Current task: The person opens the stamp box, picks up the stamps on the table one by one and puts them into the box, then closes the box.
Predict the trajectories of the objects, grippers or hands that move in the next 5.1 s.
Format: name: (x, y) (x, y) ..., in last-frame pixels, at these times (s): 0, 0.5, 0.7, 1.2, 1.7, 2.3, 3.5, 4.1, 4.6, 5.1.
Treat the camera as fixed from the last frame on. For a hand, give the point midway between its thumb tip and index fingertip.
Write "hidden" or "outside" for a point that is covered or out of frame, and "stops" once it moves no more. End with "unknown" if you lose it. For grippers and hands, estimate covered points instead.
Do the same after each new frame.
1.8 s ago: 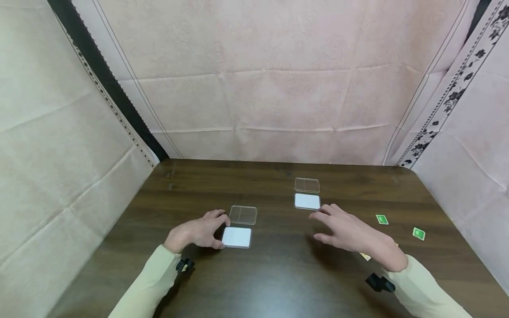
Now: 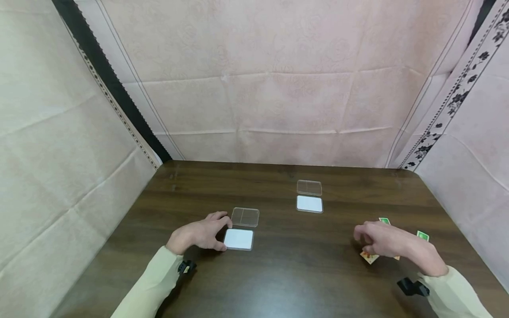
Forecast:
orange and yellow stamp: (369, 256) (368, 256) (367, 256) (366, 254) (366, 253) (368, 249) (366, 252) (360, 245) (355, 240) (348, 237)
right hand: (359, 247) (362, 252) (364, 253) (367, 255) (367, 254) (363, 251) (365, 247) (360, 244) (356, 240) (351, 235)

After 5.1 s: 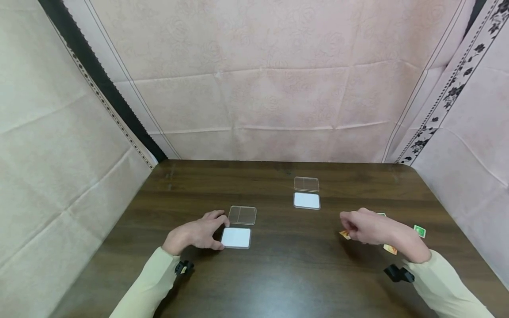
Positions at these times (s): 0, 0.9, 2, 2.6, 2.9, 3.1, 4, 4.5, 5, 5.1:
orange and yellow stamp: (345, 234) (329, 230) (305, 221) (292, 219) (284, 218) (278, 219) (255, 225) (242, 226) (233, 235) (232, 235)
right hand: (348, 232) (332, 226) (305, 218) (293, 216) (285, 215) (280, 214) (254, 221) (242, 224) (230, 232) (230, 233)

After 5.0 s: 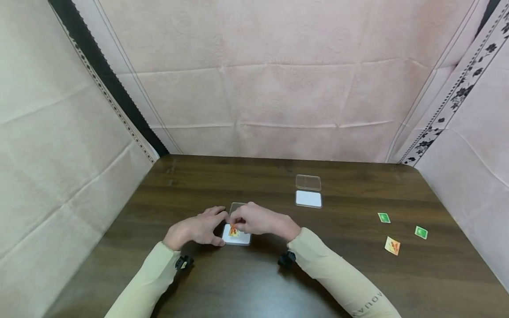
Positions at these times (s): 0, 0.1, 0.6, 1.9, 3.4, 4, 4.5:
right hand: (231, 229) (231, 230) (228, 232) (228, 229) (256, 228) (275, 224) (299, 222)

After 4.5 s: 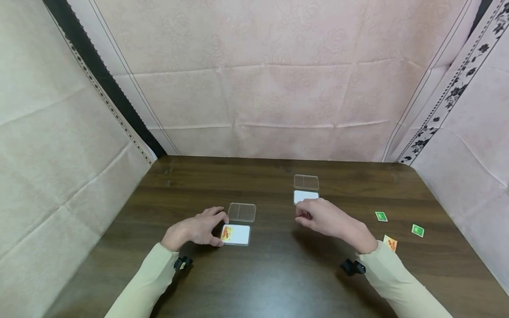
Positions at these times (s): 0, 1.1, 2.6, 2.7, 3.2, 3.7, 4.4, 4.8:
right hand: (297, 221) (339, 219) (381, 234) (384, 235) (385, 236) (386, 238) (386, 237) (384, 235)

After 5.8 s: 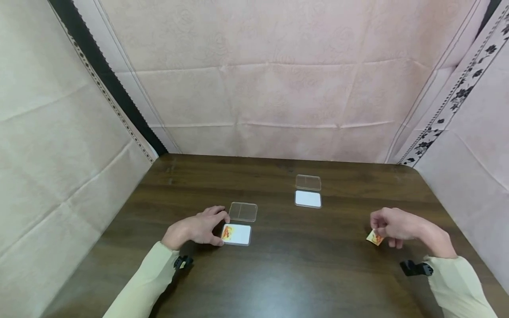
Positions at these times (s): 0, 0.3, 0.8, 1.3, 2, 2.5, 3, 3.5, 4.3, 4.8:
orange and yellow stamp: (375, 237) (370, 236) (361, 235) (350, 231) (330, 225) (318, 220) (310, 218) (303, 216) (285, 216) (274, 221)
right hand: (374, 234) (370, 233) (362, 232) (350, 227) (330, 221) (319, 217) (310, 215) (302, 214) (285, 213) (271, 217)

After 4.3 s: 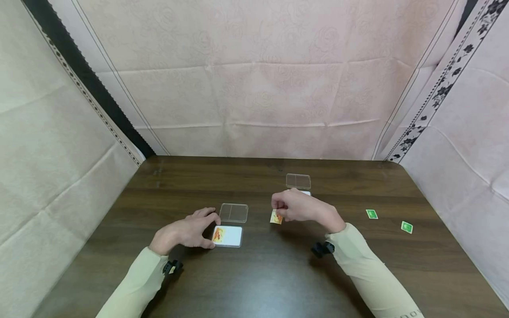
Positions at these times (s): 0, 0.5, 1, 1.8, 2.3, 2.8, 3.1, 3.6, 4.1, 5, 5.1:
orange and yellow stamp: (276, 216) (265, 221) (252, 225) (237, 234) stops
left hand: (215, 236) (215, 237) (215, 236) (215, 236) (215, 236) (215, 236) (215, 236) (216, 236) (217, 235) (229, 218) (232, 215)
right hand: (276, 213) (262, 217) (248, 222) (234, 229) (233, 230) (233, 232) (233, 231) (239, 228) (253, 225) (279, 217) (281, 216)

